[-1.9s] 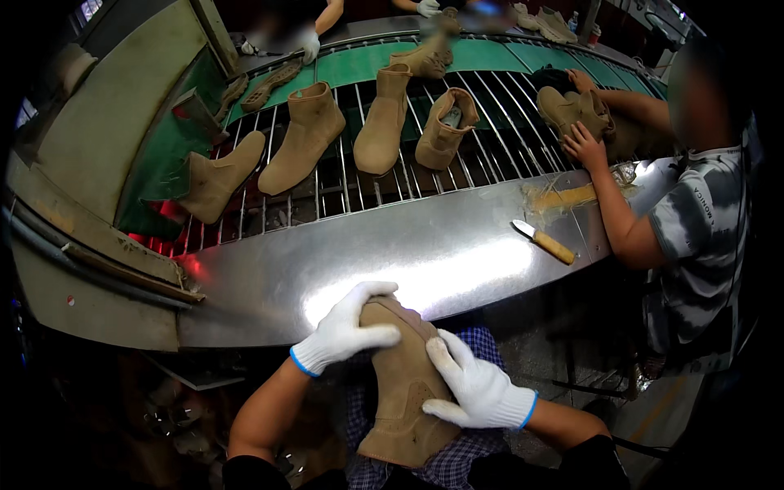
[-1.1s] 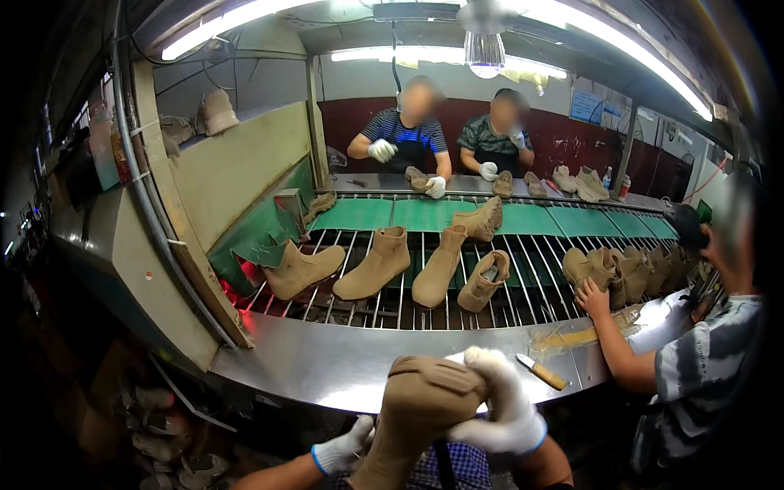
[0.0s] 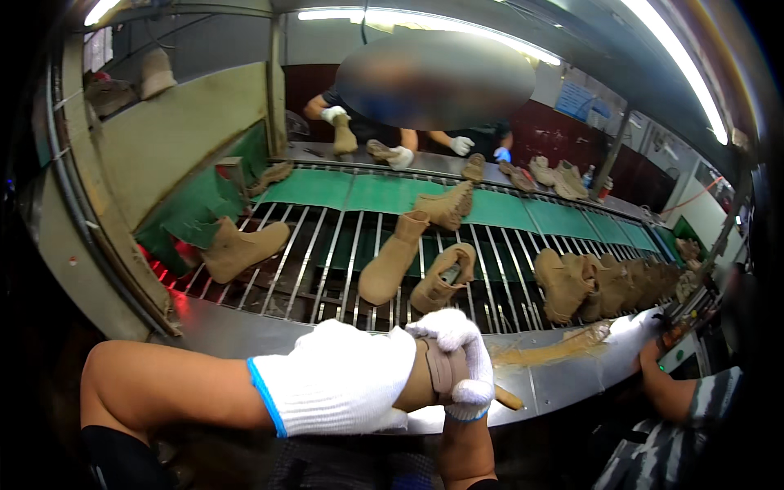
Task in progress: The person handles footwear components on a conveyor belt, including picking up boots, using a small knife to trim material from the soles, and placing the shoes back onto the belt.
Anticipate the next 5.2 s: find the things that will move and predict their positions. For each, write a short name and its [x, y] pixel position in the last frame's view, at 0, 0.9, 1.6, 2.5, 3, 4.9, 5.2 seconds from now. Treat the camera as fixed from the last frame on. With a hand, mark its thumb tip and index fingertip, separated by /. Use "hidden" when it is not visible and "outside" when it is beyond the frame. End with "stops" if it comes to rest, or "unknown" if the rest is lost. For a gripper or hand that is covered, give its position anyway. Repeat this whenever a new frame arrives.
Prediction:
tan boot with treaded sole: [425, 372] [300, 365] [350, 400] [335, 383] [341, 369] [342, 385] [341, 383]
small wooden-handled knife: [505, 397] [507, 386] [363, 390] [325, 389] [306, 388] [366, 354] [353, 362]
left hand: [402, 420]/[381, 355] [283, 356]/[245, 343] [339, 428]/[299, 368] [328, 405]/[291, 355] [323, 402]/[290, 362] [336, 389]/[331, 354] [334, 389]/[328, 355]
right hand: [457, 399]/[439, 347] [511, 391]/[518, 370] [386, 399]/[411, 389] [339, 377]/[358, 376] [326, 410]/[337, 406] [371, 361]/[389, 350] [358, 371]/[372, 362]

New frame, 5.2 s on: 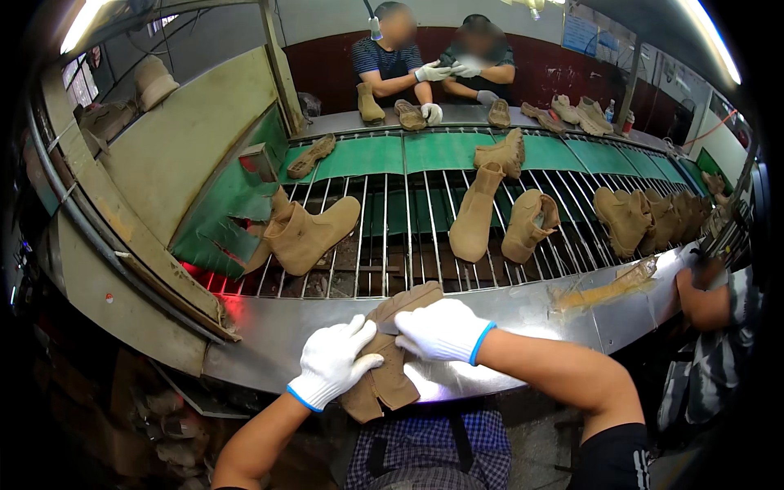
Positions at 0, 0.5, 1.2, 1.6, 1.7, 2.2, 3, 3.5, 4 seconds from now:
tan boot with treaded sole: [388, 353] [393, 344] [417, 353] [419, 361] [421, 361] [427, 364] [421, 360] [421, 370] [424, 368]
small wooden-handled knife: [397, 328] [525, 328] [499, 328] [446, 369] [439, 361] [470, 352] [433, 358] [469, 351] [467, 347]
left hand: [381, 360]/[371, 325] [392, 344]/[380, 306] [354, 373]/[342, 310] [394, 350]/[392, 316] [400, 341]/[402, 316] [397, 340]/[403, 322] [437, 348]/[440, 303] [449, 356]/[447, 301] [447, 356]/[450, 305]
right hand: [403, 338]/[416, 326] [503, 338]/[521, 323] [491, 336]/[490, 330] [453, 382]/[458, 352] [445, 376]/[447, 345] [449, 372]/[448, 333] [435, 366]/[446, 353] [463, 367]/[469, 342] [466, 367]/[466, 342]

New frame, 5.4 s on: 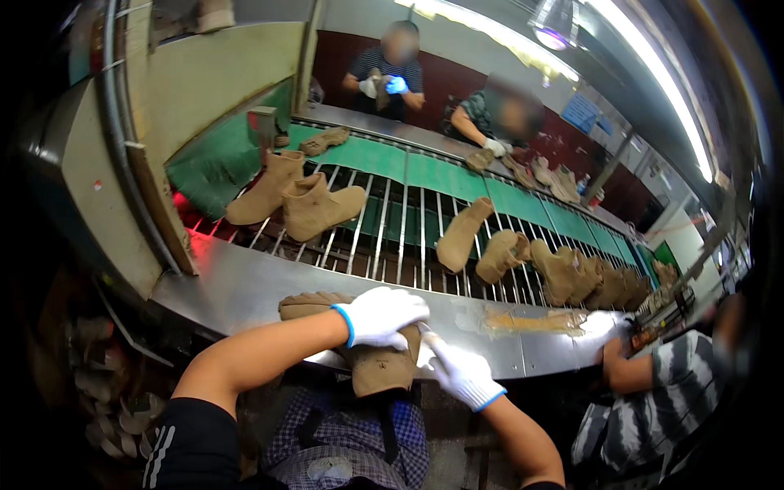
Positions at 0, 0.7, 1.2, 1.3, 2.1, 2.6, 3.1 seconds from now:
tan boot with treaded sole: [374, 352] [342, 360] [332, 362] [340, 360] [566, 268] [543, 265] [543, 265]
small wooden-handled knife: [425, 331] [488, 354] stops
left hand: [405, 344]/[421, 308] [324, 380]/[314, 367] [327, 378]/[310, 366] [325, 375]/[312, 364] [298, 312]/[298, 301] [295, 311]/[293, 300] [262, 390]/[253, 376]
right hand: [435, 361]/[433, 330] [374, 358]/[378, 344] [340, 355]/[356, 332] [355, 343]/[356, 329] [589, 277]/[576, 277] [388, 308]/[391, 302] [371, 359]/[373, 350]

